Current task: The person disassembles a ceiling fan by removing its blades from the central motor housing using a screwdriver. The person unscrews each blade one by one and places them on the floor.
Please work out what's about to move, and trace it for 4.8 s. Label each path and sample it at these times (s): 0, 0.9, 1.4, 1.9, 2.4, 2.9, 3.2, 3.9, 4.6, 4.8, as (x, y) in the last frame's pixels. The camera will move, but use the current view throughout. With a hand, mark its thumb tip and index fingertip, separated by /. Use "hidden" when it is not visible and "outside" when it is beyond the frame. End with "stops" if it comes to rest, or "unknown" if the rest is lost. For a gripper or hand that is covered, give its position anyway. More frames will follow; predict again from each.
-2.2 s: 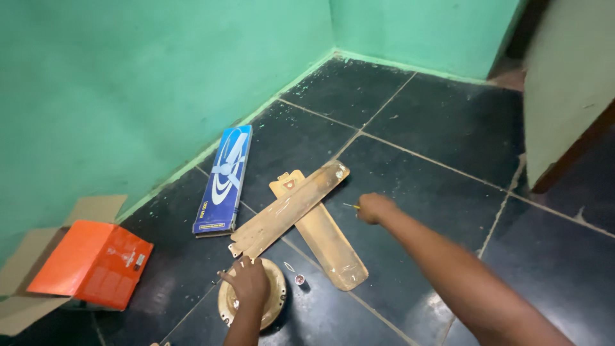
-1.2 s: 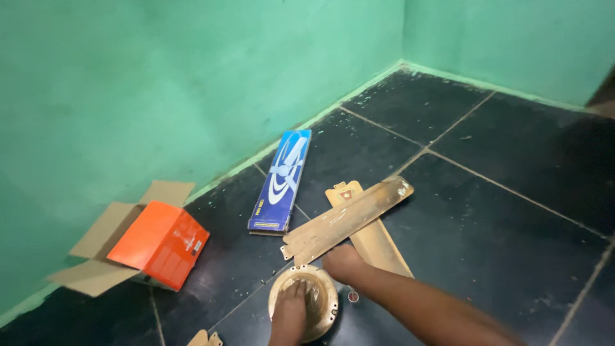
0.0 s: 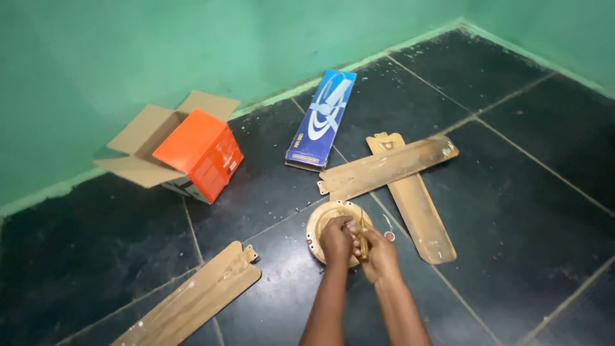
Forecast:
yellow-handled screwdriver: (363, 240) (407, 241) (395, 248) (378, 271) (377, 274) (359, 259) (372, 251) (389, 254) (416, 249) (421, 245)
small metal screws and washers: hidden hidden (371, 276) (371, 276) (371, 276) (341, 297) hidden hidden (347, 292) (391, 281)
left hand: (345, 226)/(349, 218) (344, 224)/(339, 226) (333, 218)/(328, 218) (339, 205)/(337, 204) (322, 231)/(313, 218) (335, 279)/(310, 259) (350, 287)/(327, 265) (373, 285)/(356, 269) (415, 283)/(404, 260) (390, 281)/(379, 264)
right hand: (365, 230)/(357, 222) (411, 233)/(402, 227) (395, 251)/(392, 239) (378, 263)/(375, 254) (377, 269)/(373, 261) (359, 256)/(354, 248) (372, 249)/(367, 241) (391, 250)/(386, 242) (420, 245)/(414, 236) (425, 241)/(420, 232)

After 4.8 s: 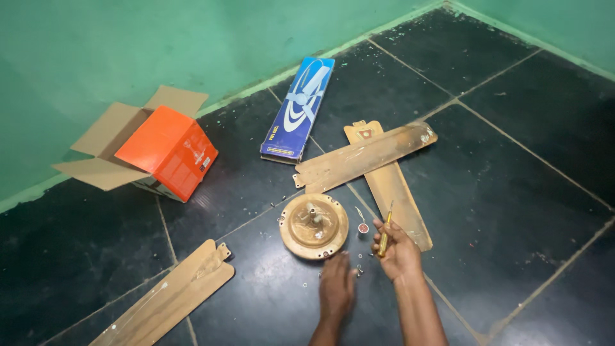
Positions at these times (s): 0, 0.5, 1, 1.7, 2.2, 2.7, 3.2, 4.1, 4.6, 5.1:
yellow-handled screwdriver: (385, 234) (399, 245) (399, 245) (389, 243) (388, 245) (365, 246) (348, 259) (347, 257) (341, 260) (339, 263)
left hand: (354, 271)/(345, 253) (350, 278)/(324, 264) (384, 258)/(366, 244) (349, 295)/(323, 275) (376, 274)/(366, 251) (319, 221)/(304, 203) (317, 221)/(304, 209) (313, 217)/(303, 210) (303, 214)/(297, 216) (296, 215)/(291, 221)
right hand: (389, 229)/(385, 221) (402, 239)/(399, 230) (403, 239)/(399, 231) (392, 238)/(388, 231) (391, 238)/(388, 230) (367, 240)/(363, 232) (351, 252)/(346, 246) (348, 250)/(342, 248) (342, 253)/(336, 248) (338, 255)/(334, 250)

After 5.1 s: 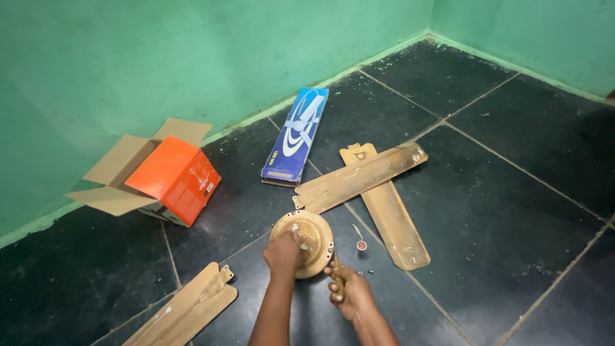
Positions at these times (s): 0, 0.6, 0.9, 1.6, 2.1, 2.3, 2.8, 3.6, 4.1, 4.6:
yellow-handled screwdriver: (338, 277) (340, 283) (339, 283) (343, 296) (335, 294) (335, 292) (354, 278) stops
left hand: (295, 231)/(290, 238) (288, 222)/(282, 229) (291, 220)/(277, 223) (304, 237)/(281, 226) (296, 234)/(290, 230) (292, 235)/(289, 229) (296, 265)/(274, 243) (307, 274)/(312, 250) (307, 263)/(320, 241) (312, 240)/(304, 221)
right hand: (337, 269)/(332, 264) (338, 276)/(334, 273) (339, 275)/(334, 272) (340, 282)/(337, 278) (333, 280)/(329, 274) (334, 279)/(330, 272) (345, 274)/(340, 266) stops

